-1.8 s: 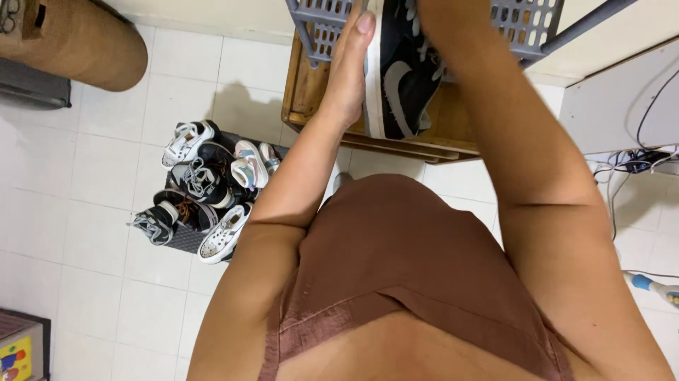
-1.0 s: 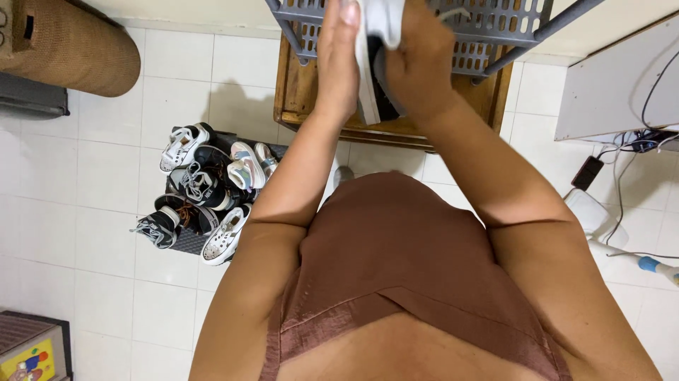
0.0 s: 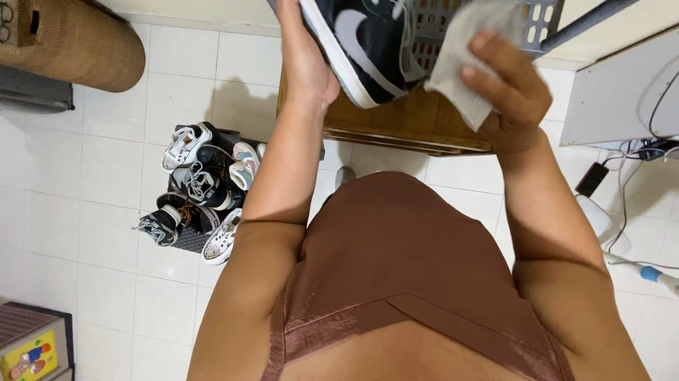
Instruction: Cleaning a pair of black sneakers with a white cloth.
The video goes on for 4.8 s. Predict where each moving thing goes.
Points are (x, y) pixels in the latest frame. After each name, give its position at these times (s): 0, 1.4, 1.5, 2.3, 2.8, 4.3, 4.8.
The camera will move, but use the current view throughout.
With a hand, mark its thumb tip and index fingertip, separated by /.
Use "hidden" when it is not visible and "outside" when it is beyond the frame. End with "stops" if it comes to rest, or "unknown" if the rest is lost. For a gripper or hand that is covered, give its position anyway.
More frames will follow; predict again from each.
black and grey sneaker: (361, 37) (385, 47) (378, 46) (352, 48) (346, 63) (352, 29) (292, 14)
white cloth: (467, 58) outside outside (436, 53) outside (453, 24) (377, 46)
left hand: outside (366, 46)/(365, 24) (350, 29)/(358, 14) (312, 23)/(329, 9) (312, 36)/(334, 19) (297, 0)/outside (267, 3)/outside

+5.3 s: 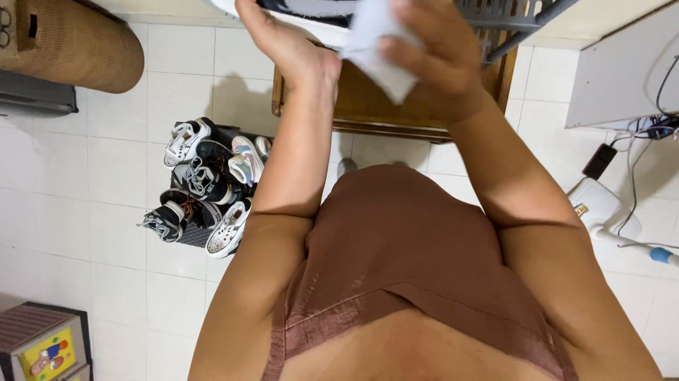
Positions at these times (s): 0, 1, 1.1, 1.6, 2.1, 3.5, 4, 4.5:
black and grey sneaker: (308, 15) (373, 67) (370, 59) (372, 74) (373, 40) (391, 46) (378, 48) (372, 55)
white cloth: (380, 44) (352, 37) (348, 46) (344, 44) (367, 52) hidden hidden hidden
left hand: outside outside outside outside/(333, 12) outside/(372, 14) (349, 32)/outside (339, 22)/outside (334, 18)/outside
right hand: (394, 53)/(395, 36) (372, 45)/(350, 38) (366, 85)/(348, 57) (368, 67)/(345, 71) (381, 77)/(361, 90) (368, 15)/(341, 13) unknown

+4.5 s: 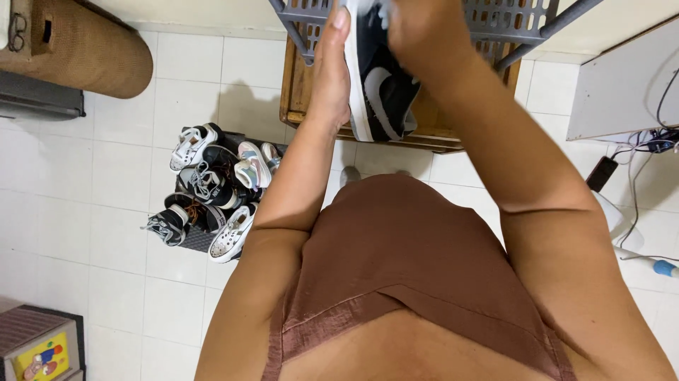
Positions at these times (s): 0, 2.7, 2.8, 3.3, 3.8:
black and grey sneaker: (377, 64) (367, 56) (335, 52) (339, 72) (336, 80)
white cloth: hidden (372, 1) (368, 30) (339, 29) (319, 43)
left hand: (340, 27)/(349, 1) (334, 25)/(345, 13) (294, 19)/(309, 6) (295, 36)/(308, 7) (264, 31)/(297, 4)

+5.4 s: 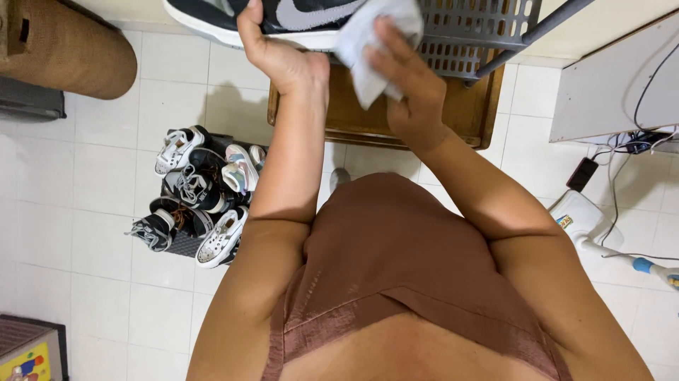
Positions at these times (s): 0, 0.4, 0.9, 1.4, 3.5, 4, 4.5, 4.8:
black and grey sneaker: (284, 19) (299, 26) (320, 33) (327, 36) (363, 68) (369, 97) (359, 58) (344, 47)
white cloth: (373, 44) (394, 41) (425, 35) (405, 70) hidden (313, 39) (375, 18) (405, 7)
left hand: (254, 4)/outside (235, 4)/outside outside outside (306, 20)/(340, 2) (331, 42)/(337, 21) (326, 45)/(347, 12) (296, 29)/outside
right hand: (386, 68)/(374, 50) (413, 45)/(399, 34) (435, 36)/(420, 25) (409, 102)/(400, 92) unknown

